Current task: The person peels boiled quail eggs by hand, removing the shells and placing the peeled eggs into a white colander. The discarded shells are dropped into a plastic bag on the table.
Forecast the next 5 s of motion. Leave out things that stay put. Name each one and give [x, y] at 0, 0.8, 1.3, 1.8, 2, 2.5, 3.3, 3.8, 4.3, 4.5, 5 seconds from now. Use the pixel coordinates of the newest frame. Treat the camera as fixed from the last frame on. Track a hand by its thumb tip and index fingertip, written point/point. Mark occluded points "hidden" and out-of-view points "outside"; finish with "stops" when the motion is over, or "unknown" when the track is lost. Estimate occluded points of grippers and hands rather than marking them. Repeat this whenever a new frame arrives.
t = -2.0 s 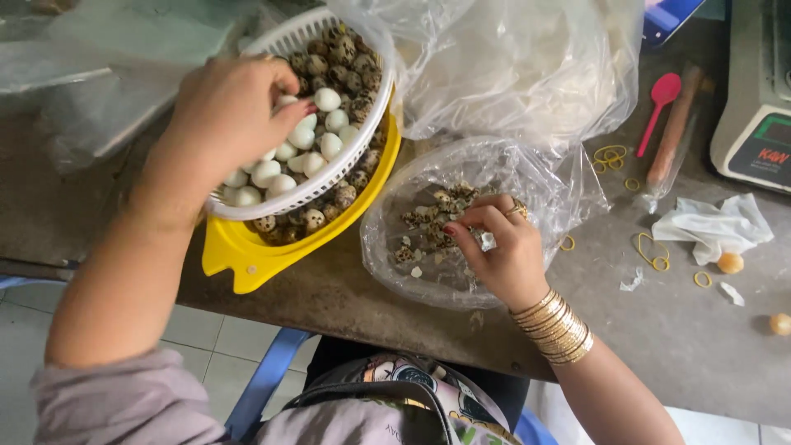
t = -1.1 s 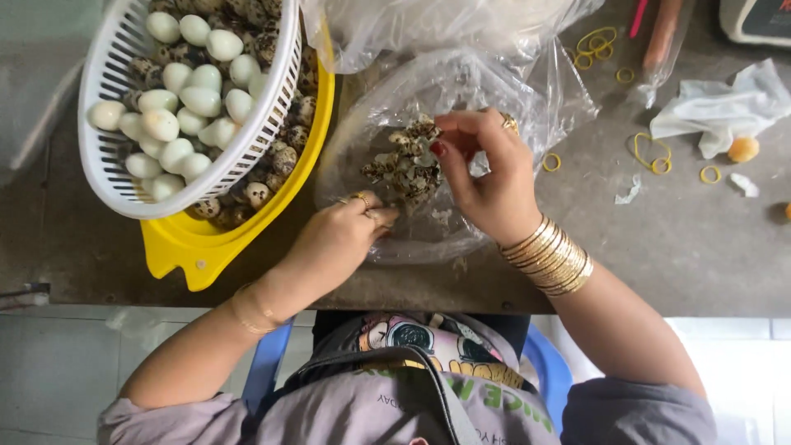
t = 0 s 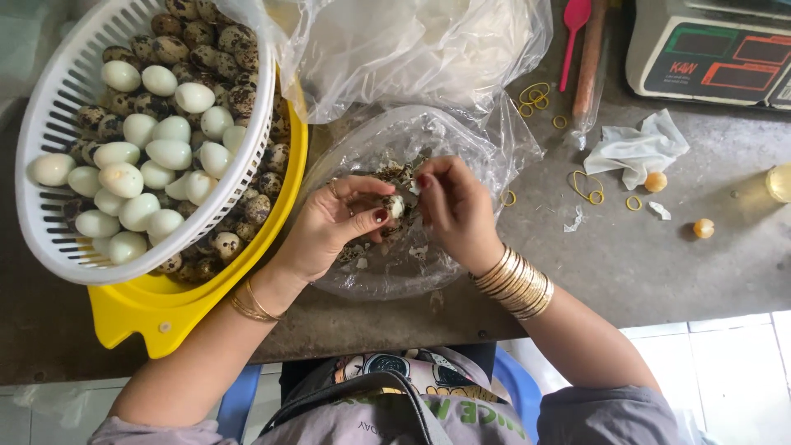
quail egg: [393, 205] [393, 207] [384, 198] [387, 209] [390, 203] [380, 199] [394, 225] [381, 205] [380, 204] [381, 201] [381, 197]
left hand: [388, 213]/[389, 187] [401, 225]/[390, 198] [389, 212]/[376, 187] [397, 221]/[380, 201] [393, 218]/[391, 193] [391, 220]/[382, 183] [392, 232]/[402, 207] [383, 206]/[382, 187] [379, 204]/[380, 180] [378, 203]/[379, 181] [384, 206]/[383, 182]
right hand: [428, 182]/[420, 182] [409, 193]/[397, 193] [404, 192]/[396, 186] [404, 197]/[396, 193] [425, 184]/[416, 179] [389, 204]/[387, 194] [431, 178]/[420, 174] [398, 200]/[391, 192] [425, 182]/[413, 184] [442, 170]/[429, 170] [404, 204]/[400, 195]

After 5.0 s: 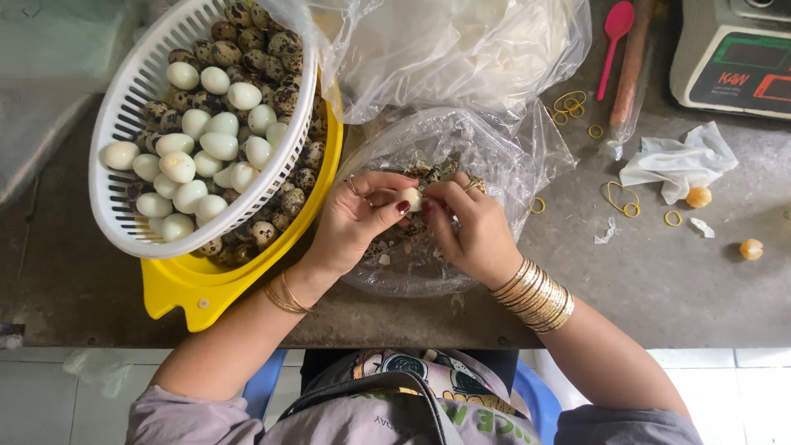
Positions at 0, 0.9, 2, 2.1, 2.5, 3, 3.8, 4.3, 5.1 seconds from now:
quail egg: [409, 199] [408, 203] hidden hidden [231, 120] stops
quail egg: hidden hidden [270, 4] [327, 95] [421, 212] [406, 200] [413, 203] [414, 212] [411, 205]
left hand: [411, 207]/[411, 183] [412, 225]/[411, 195] [258, 13]/outside [313, 116]/[333, 91] [416, 217]/[413, 197] [413, 220]/[411, 184] [417, 217]/[416, 184] [417, 221]/[418, 193] [417, 225]/[416, 190]
right hand: [430, 206]/[427, 198] [457, 188]/[451, 183] [436, 218]/[438, 211] [435, 219]/[435, 210] [435, 218]/[421, 205] [421, 204]/[416, 193] [441, 186]/[441, 188] [431, 207]/[427, 201] [428, 205]/[423, 200]

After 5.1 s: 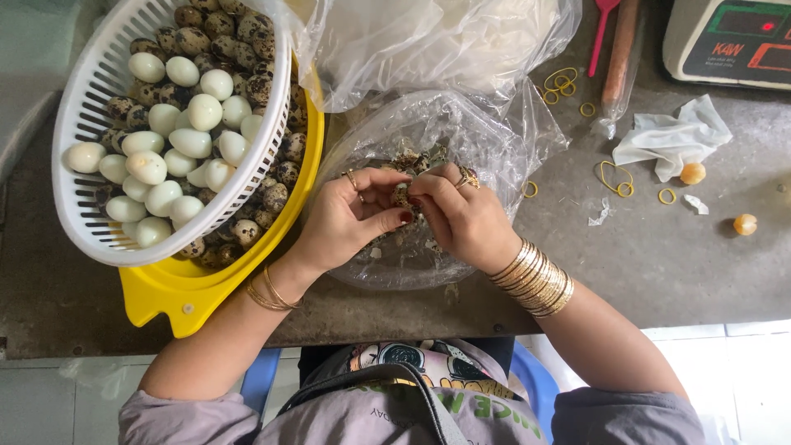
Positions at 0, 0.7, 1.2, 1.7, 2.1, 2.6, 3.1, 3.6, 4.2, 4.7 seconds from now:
quail egg: [403, 195] [399, 189] [409, 199] [392, 196] [402, 195] [398, 192] [411, 198] [406, 212] [399, 195] [394, 191]
left hand: [410, 217]/[408, 180] [408, 205]/[400, 172] [411, 212]/[401, 190] [408, 209]/[386, 188] [411, 214]/[403, 183] [407, 208]/[404, 158] [411, 216]/[401, 145] [406, 223]/[419, 195] [401, 199]/[403, 177] [395, 194]/[401, 167]
right hand: [420, 195]/[414, 190] [424, 179]/[429, 182] [425, 190]/[419, 181] [407, 202]/[406, 194] [434, 185]/[427, 180] [424, 185]/[415, 180] [428, 184]/[418, 179] [446, 164]/[436, 164] [422, 195]/[411, 183] [447, 174]/[430, 175]

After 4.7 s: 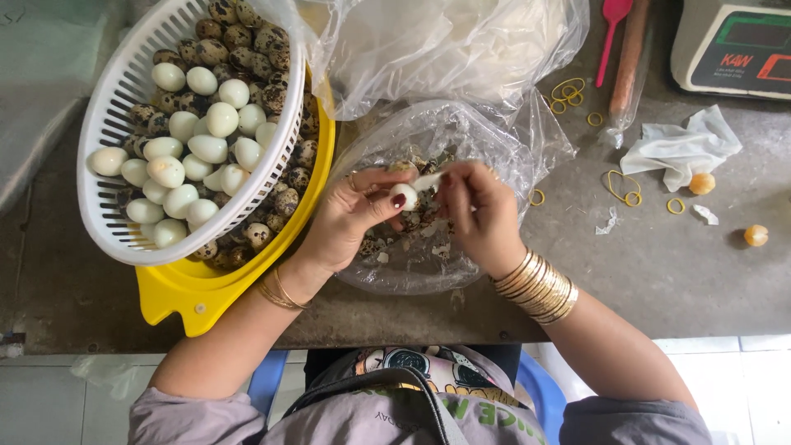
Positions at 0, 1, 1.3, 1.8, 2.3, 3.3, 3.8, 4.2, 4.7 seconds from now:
quail egg: [403, 197] [386, 230] [153, 135] [161, 114] stops
left hand: [403, 200]/[409, 174] [402, 239]/[393, 199] [181, 134]/[165, 118] [206, 53]/[224, 45] [264, 75]/[280, 26] [408, 229]/[408, 203] [414, 232]/[407, 193] [417, 234]/[409, 206] [410, 229]/[390, 205]
right hand: [454, 181]/[438, 182] [449, 187]/[437, 175] [420, 217]/[456, 230] [429, 217]/[451, 226] [458, 186]/[461, 180] [425, 211]/[418, 210] [423, 200]/[418, 194] [431, 201]/[423, 198] [404, 216]/[394, 199]

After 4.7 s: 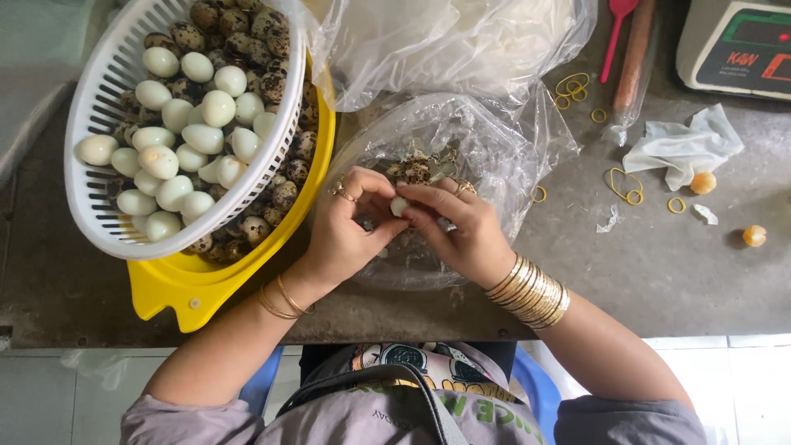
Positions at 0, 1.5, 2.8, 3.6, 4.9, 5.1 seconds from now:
quail egg: [400, 205] [406, 198] [402, 198] [397, 198] [123, 110] [123, 110]
left hand: [411, 218]/[391, 194] [414, 230]/[405, 173] [400, 199]/[402, 181] [405, 211]/[393, 177] [317, 120]/[324, 96] [425, 222]/[429, 207]
right hand: [405, 206]/[396, 188] [434, 191]/[423, 193] [435, 192]/[422, 189] [466, 162]/[448, 165] [448, 206]/[439, 195] [431, 222]/[434, 203]

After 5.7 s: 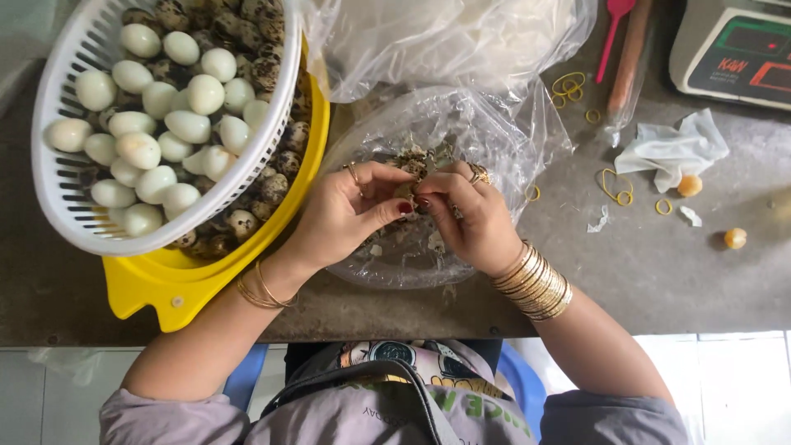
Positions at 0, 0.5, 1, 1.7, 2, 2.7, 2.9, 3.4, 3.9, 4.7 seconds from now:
left hand: [411, 207]/[411, 177] [414, 207]/[413, 170] [414, 211]/[400, 179] [415, 217]/[408, 179] [406, 204]/[404, 170] [414, 196]/[421, 163] [411, 203]/[414, 153] [403, 196]/[407, 172] [403, 197]/[401, 175] [188, 9]/outside
right hand: [423, 192]/[420, 191] [447, 168]/[444, 161] [422, 191]/[420, 186] [429, 188]/[421, 192] [438, 182]/[422, 169] [433, 180]/[421, 170] [424, 184]/[420, 178] [459, 168]/[446, 168] [431, 183]/[419, 173] [422, 201]/[426, 182]

